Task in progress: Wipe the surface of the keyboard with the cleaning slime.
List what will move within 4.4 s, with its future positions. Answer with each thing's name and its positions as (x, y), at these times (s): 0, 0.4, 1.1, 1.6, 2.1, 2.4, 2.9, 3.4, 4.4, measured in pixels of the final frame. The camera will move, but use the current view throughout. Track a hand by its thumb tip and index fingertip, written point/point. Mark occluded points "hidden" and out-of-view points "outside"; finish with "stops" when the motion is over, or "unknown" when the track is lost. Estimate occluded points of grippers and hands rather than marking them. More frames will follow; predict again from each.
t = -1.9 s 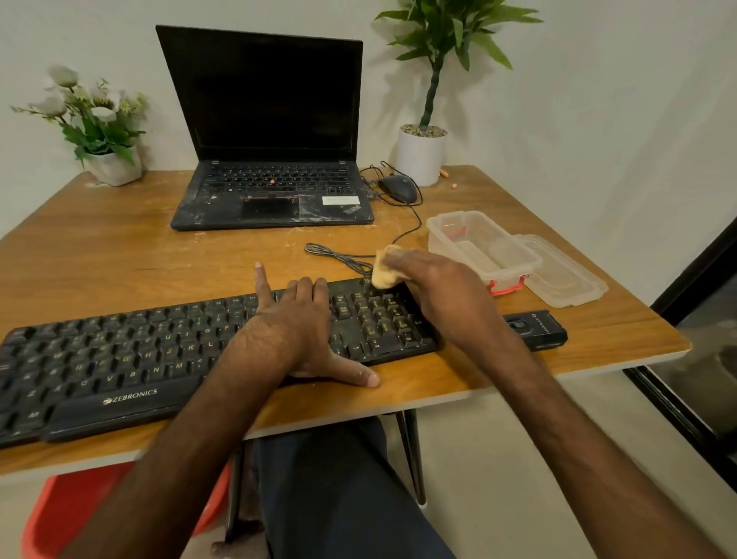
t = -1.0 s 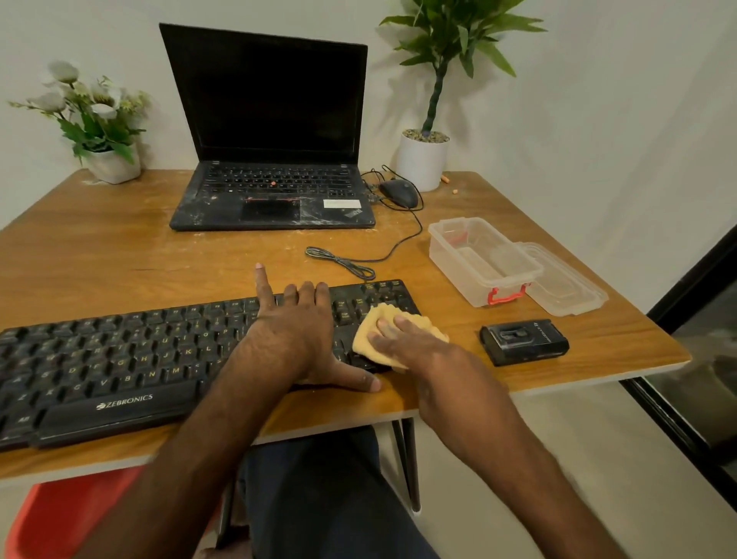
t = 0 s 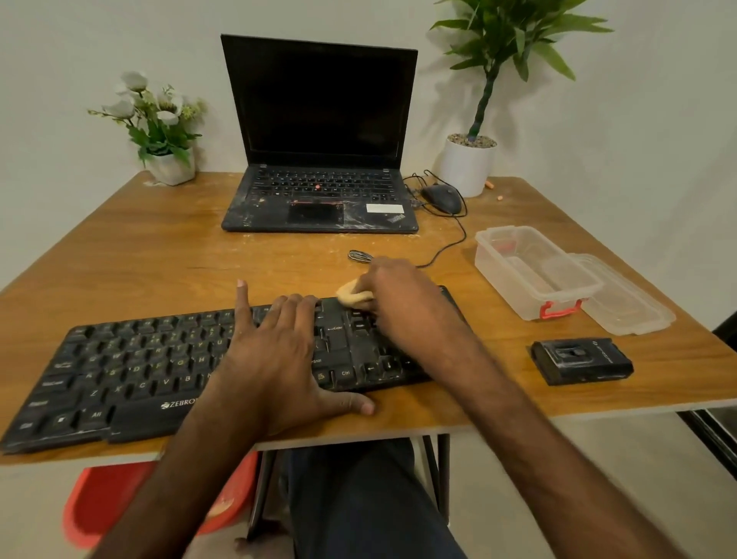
yellow cleaning slime: (355, 294) (344, 299) (365, 322) (376, 321) (380, 322) (356, 306) (368, 315) (378, 323) (385, 290)
left hand: (377, 400)/(313, 289) (375, 399)/(313, 287) (374, 389)/(332, 287) (374, 389)/(329, 288) (372, 391)/(329, 288) (373, 391)/(329, 289) (372, 391)/(329, 289) (371, 392)/(328, 290) (375, 389)/(317, 278)
right hand: (371, 298)/(356, 284) (365, 313)/(340, 294) (382, 344)/(353, 312) (398, 344)/(365, 318) (395, 340)/(370, 314) (357, 324)/(347, 301) (377, 334)/(357, 315) (380, 337)/(368, 319) (374, 286)/(375, 278)

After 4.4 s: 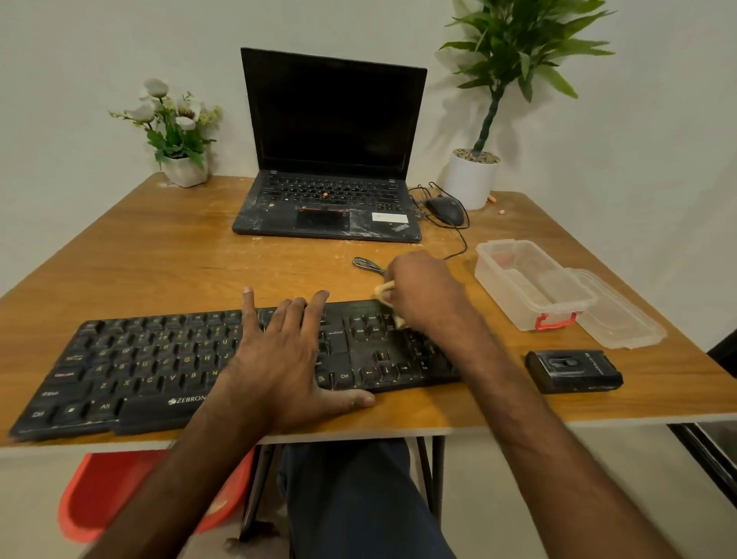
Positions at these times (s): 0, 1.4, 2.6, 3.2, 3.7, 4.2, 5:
yellow cleaning slime: (387, 295) (382, 294) (360, 346) (361, 326) (397, 322) (401, 324) (390, 339)
right hand: (376, 291)/(378, 283) (384, 292)/(382, 279) (388, 356)/(351, 353) (384, 334)/(344, 327) (415, 330)/(377, 321) (423, 338)/(384, 317) (401, 349)/(370, 315)

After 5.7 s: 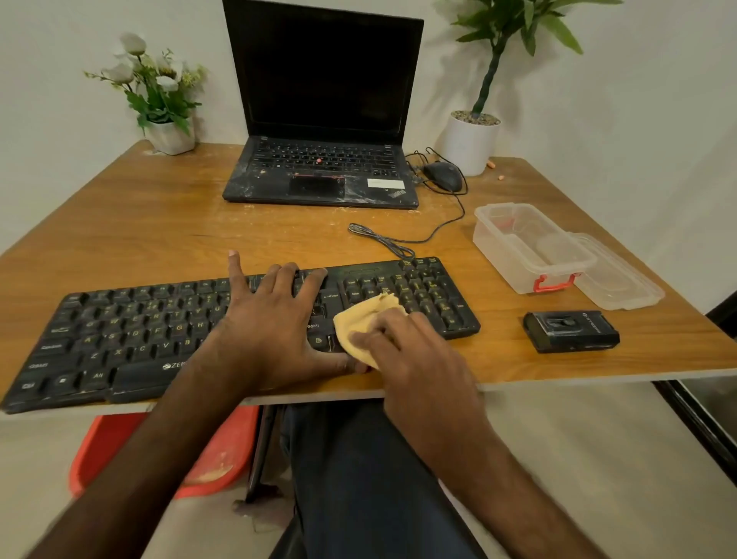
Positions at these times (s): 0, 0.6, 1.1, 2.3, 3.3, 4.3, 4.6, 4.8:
yellow cleaning slime: (364, 326) (376, 336) (373, 301) (376, 284) (437, 319) (375, 262) (369, 256) (365, 273)
left hand: (363, 355)/(321, 259) (360, 354)/(320, 257) (363, 354)/(319, 257) (368, 359)/(311, 257) (364, 359)/(331, 258) (371, 361)/(325, 237) (356, 365)/(297, 238) (347, 359)/(293, 258)
right hand: (384, 373)/(360, 340) (374, 401)/(347, 352) (381, 344)/(336, 287) (399, 309)/(359, 266) (447, 403)/(410, 334) (389, 275)/(364, 249) (386, 268)/(364, 236) (389, 282)/(367, 258)

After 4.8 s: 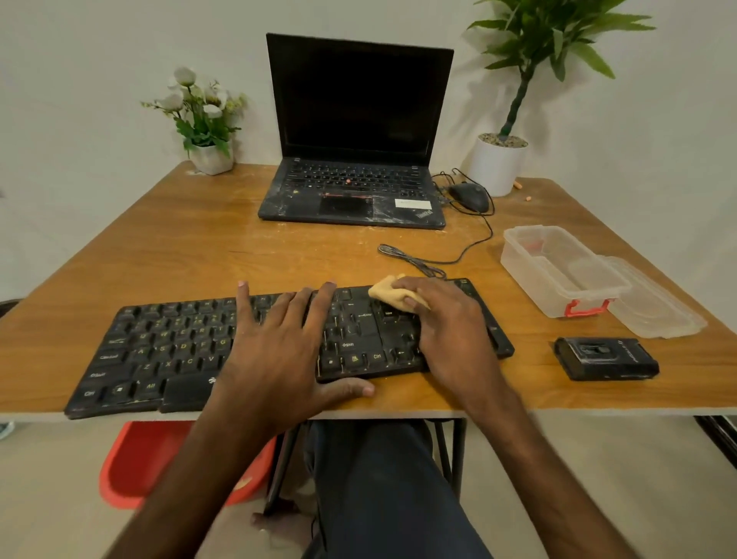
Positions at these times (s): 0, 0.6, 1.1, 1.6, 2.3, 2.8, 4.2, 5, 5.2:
yellow cleaning slime: (395, 293) (395, 296) (390, 321) (404, 317) (370, 323) (378, 308) (380, 279) (368, 301) (378, 270)
black keyboard: (297, 339) (317, 323) stops
left hand: (378, 378)/(326, 277) (363, 349)/(326, 309) (362, 353)/(328, 309) (360, 353)/(331, 310) (360, 356)/(333, 309) (359, 354)/(332, 307) (360, 355)/(331, 310) stops
right hand: (417, 303)/(397, 278) (412, 320)/(407, 298) (417, 356)/(397, 334) (420, 357)/(405, 331) (386, 362)/(367, 342) (402, 344)/(389, 315) (388, 302)/(374, 281) (388, 325)/(366, 301) (385, 280)/(370, 254)

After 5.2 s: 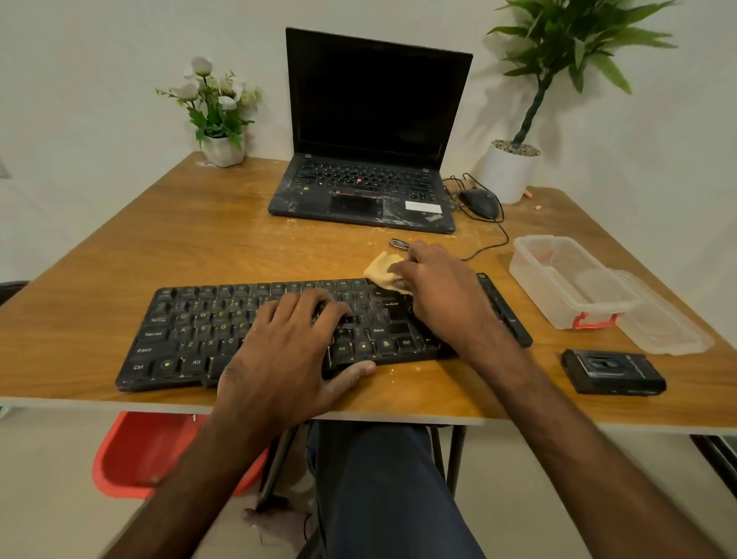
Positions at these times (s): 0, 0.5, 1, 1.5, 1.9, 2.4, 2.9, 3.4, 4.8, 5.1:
yellow cleaning slime: (388, 272) (380, 271) (383, 269) (374, 267) (381, 267) (373, 268) (372, 267) (337, 270) (349, 269) (352, 268)
right hand: (395, 283)/(381, 256) (395, 289)/(373, 267) (398, 287)/(376, 261) (383, 274)/(369, 249) (388, 279)/(377, 254) (383, 279)/(364, 254) (377, 282)/(361, 259) (341, 281)/(325, 262) (359, 289)/(336, 271) (366, 284)/(345, 268)

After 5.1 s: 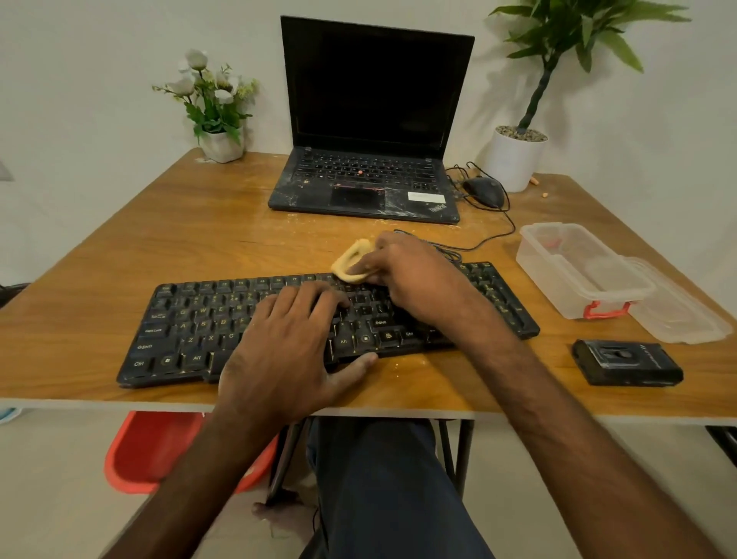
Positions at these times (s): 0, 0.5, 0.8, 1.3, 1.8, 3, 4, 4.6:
yellow cleaning slime: (354, 260) (370, 260) (319, 263) (358, 284) (332, 306) (335, 320) (331, 307) (331, 267)
left hand: (375, 349)/(339, 302) (376, 350)/(342, 302) (375, 351)/(337, 303) (378, 349)/(329, 289) (360, 360)/(313, 294) (356, 355)/(311, 298) (360, 354)/(310, 285) (360, 359)/(299, 279)
right hand: (369, 277)/(347, 261) (381, 274)/(362, 257) (336, 280)/(313, 262) (372, 307)/(351, 289) (352, 332)/(334, 308) (355, 352)/(340, 328) (358, 328)/(345, 311) (352, 278)/(338, 262)

